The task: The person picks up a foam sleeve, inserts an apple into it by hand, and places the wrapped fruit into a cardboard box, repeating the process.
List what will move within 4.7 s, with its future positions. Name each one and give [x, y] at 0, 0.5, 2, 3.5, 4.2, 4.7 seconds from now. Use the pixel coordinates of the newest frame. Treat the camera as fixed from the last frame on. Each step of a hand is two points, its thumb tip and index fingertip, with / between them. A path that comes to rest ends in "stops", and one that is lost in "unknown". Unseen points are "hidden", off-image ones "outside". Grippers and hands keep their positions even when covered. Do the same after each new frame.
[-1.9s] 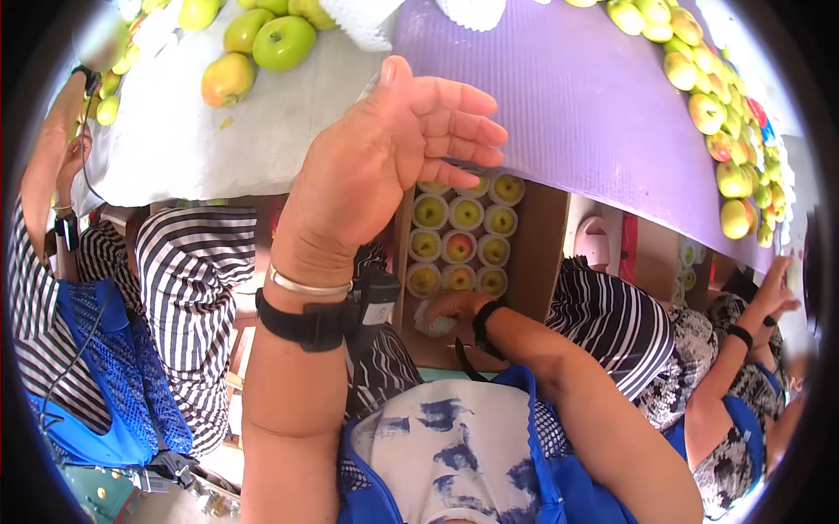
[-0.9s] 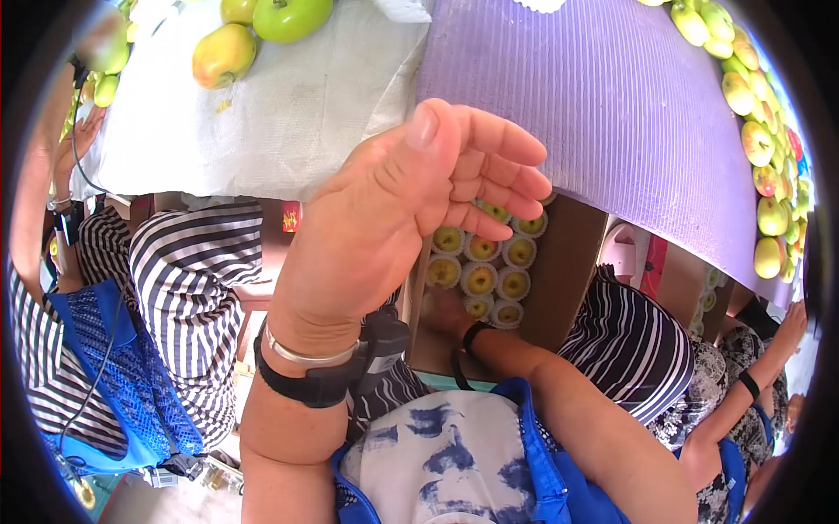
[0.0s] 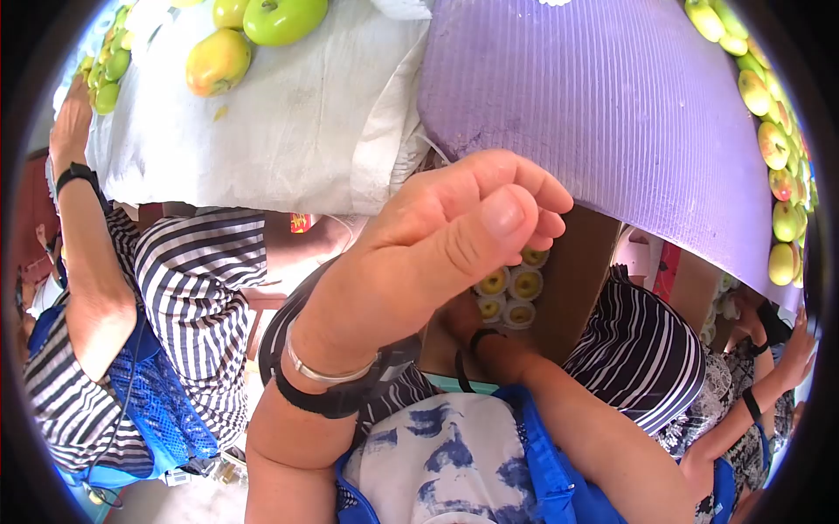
white foam net sleeve: outside outside outside [568, 75] [533, 123] [645, 127]
left hand: [524, 178]/[552, 200] [580, 180]/[575, 194] [305, 16]/[377, 20] [675, 73]/[667, 57] [659, 85]/[682, 60] [765, 280]/[762, 270]
right hand: [443, 311]/[446, 287] [440, 311]/[441, 295] [624, 160]/[624, 128] [763, 124]/[742, 107] [742, 217]/[754, 167] unknown

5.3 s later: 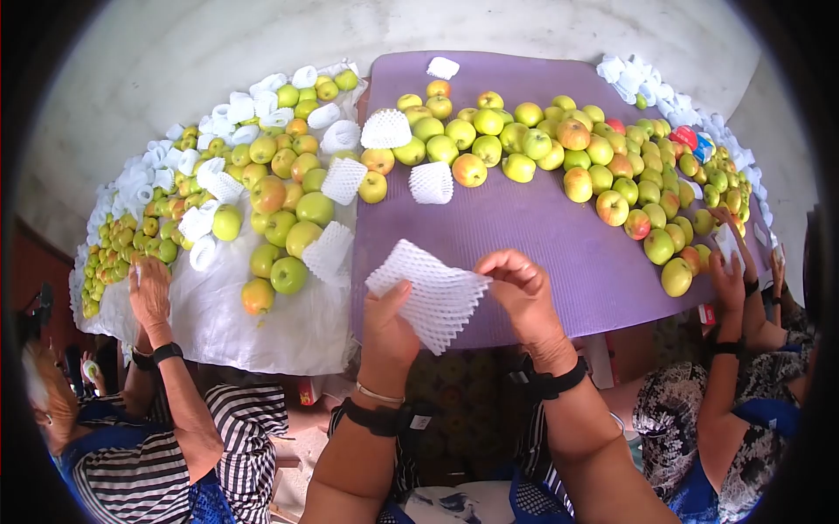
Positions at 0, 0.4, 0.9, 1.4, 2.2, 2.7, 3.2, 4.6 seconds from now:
white foam net sleeve: [427, 292] [420, 290] [415, 306] [413, 316] [409, 333] [405, 295] [416, 297] [417, 309]
white foam net sleeve: [343, 181] [343, 181] [343, 181] [343, 181] [343, 181] [343, 181] [343, 181] [324, 179]
left hand: [409, 285]/[417, 256] [424, 288]/[428, 261] [412, 293]/[419, 278] [458, 367]/[463, 383] [321, 299]/[368, 330] [353, 291]/[379, 263] [387, 294]/[395, 285] [387, 301]/[401, 299]
right hand: [490, 291]/[481, 265] [428, 341]/[438, 279] [439, 328]/[429, 308] [416, 320]/[436, 330] [412, 341]/[420, 327] [443, 298]/[437, 283] [450, 290]/[448, 272] [332, 176]/[322, 169]

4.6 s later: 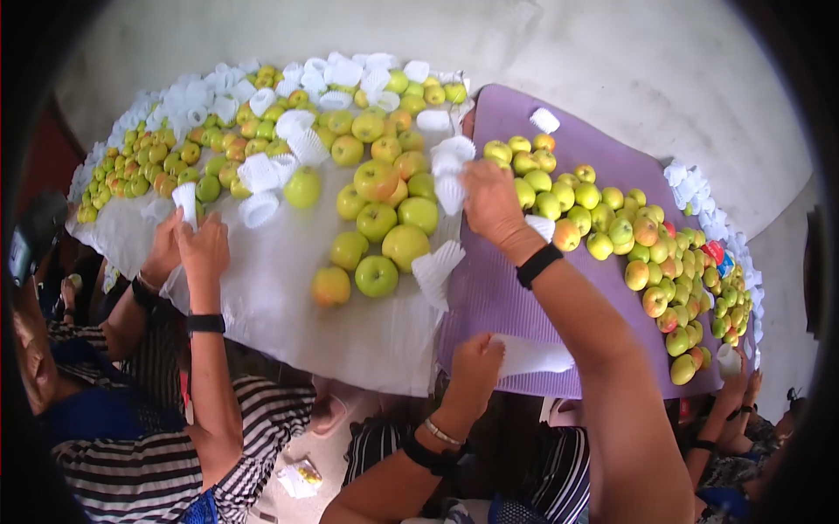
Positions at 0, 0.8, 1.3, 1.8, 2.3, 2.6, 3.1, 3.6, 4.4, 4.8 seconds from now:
white foam net sleeve: [531, 356] [509, 358] [496, 360] [513, 342] [513, 339] [504, 330] [505, 330] [511, 330] [508, 313] [526, 314]
white foam net sleeve: [450, 193] [405, 350] [407, 339] [418, 326] stops
white foam net sleeve: [540, 228] [540, 228] [540, 228] [540, 228] [488, 259] [480, 265] stops
green apple: [547, 206] [547, 206] [547, 206] [547, 206] [547, 206] [547, 206] [547, 206] [547, 206] [552, 245] [611, 301]
left hand: [499, 341]/[509, 341] [484, 335]/[491, 324] [490, 332]/[488, 316] [471, 329]/[491, 330] [476, 327]/[487, 330] [463, 326]/[474, 326] [467, 326]/[478, 324] [475, 326]/[485, 324] [473, 319]/[474, 308] [497, 320]/[498, 314]
right hand: [468, 197]/[462, 185] [403, 329]/[383, 327] [423, 326]/[395, 320] [478, 256]/[466, 236] [496, 265]/[492, 260] [532, 209]/[530, 202] [557, 237]/[568, 210] [570, 242]/[582, 222] [551, 247]/[560, 227] [648, 304]/[619, 281]

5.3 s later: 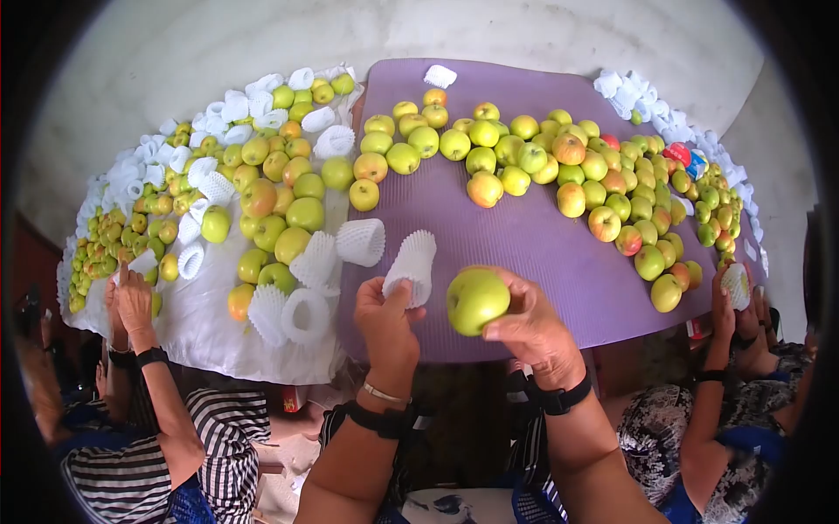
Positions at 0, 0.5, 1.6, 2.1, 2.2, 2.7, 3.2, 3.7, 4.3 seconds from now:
white foam net sleeve: [412, 269] [441, 272] [463, 280] [465, 281] [455, 278] [452, 267] [452, 264] [461, 276] [452, 287]
green apple: [477, 300] [477, 329] [486, 291] [482, 289] [472, 289] [454, 283] [449, 275] [457, 285] [453, 295]
left hand: [402, 281]/[390, 278] [436, 286]/[430, 284] [462, 310]/[457, 305] [469, 311]/[459, 292] [460, 305]/[445, 279] [440, 293]/[425, 272] [436, 290]/[419, 263] [448, 294]/[434, 260] [433, 287]/[436, 272]
right hand: [483, 332]/[468, 273] [482, 364]/[456, 299] [472, 309]/[491, 259] [471, 308]/[486, 261] [469, 311]/[479, 262] [474, 294]/[480, 277] [470, 298]/[478, 278] [499, 269]/[515, 248] [493, 280]/[497, 276]

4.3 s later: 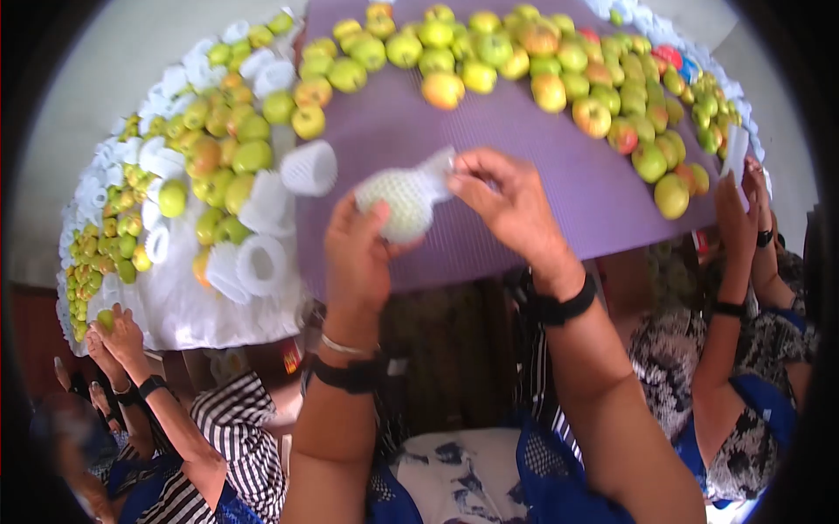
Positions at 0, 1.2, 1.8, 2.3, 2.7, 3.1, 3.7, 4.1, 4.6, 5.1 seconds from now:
white foam net sleeve: [404, 199] [414, 209] [388, 192] [378, 189] [382, 197] [429, 221] [426, 209] [414, 211] [408, 221] [411, 246]
green apple: [393, 206] [407, 217] [384, 197] [376, 186] [384, 196] [442, 221] [428, 203] [415, 205] [409, 212] [425, 239]
left hand: [380, 202]/[386, 186] [403, 222]/[389, 190] [366, 217]/[360, 192] [340, 214]/[365, 175] [340, 217]/[358, 167] [410, 236]/[412, 185] [386, 221]/[404, 175] [376, 216]/[407, 182] [363, 206]/[400, 188] [355, 215]/[403, 225]
right hand: [453, 182]/[459, 177] [428, 189]/[425, 171] [391, 238]/[364, 218] [383, 253]/[370, 240] [424, 206]/[437, 179] [445, 178]/[443, 175] [470, 163]/[462, 180] [467, 165]/[464, 165] [429, 258]/[410, 148] [430, 267]/[404, 205]

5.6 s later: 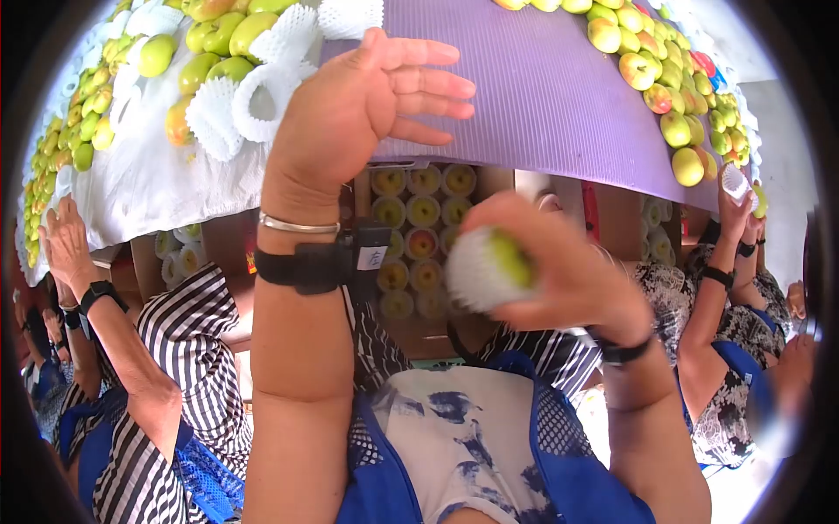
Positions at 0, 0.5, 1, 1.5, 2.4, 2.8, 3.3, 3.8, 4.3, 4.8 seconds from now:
white foam net sleeve: [485, 270] [390, 302] [386, 304] [386, 303] [396, 251] hidden hidden hidden hidden hidden
green apple: [502, 262] [390, 301] [386, 303] [386, 302] [396, 250] hidden hidden hidden hidden hidden
left hand: [365, 26]/[450, 59] [256, 81]/[346, 85] [256, 124]/[332, 109] [305, 116]/[351, 110] [325, 103]/[362, 99] [313, 103]/[353, 93] unknown
right hand: [505, 296]/[477, 220] [390, 315]/[392, 287] [389, 313]/[389, 284] [389, 304]/[392, 281] [396, 248]/[406, 236] [392, 166]/[398, 166] [392, 166]/[396, 166] [391, 165]/[393, 166] stops

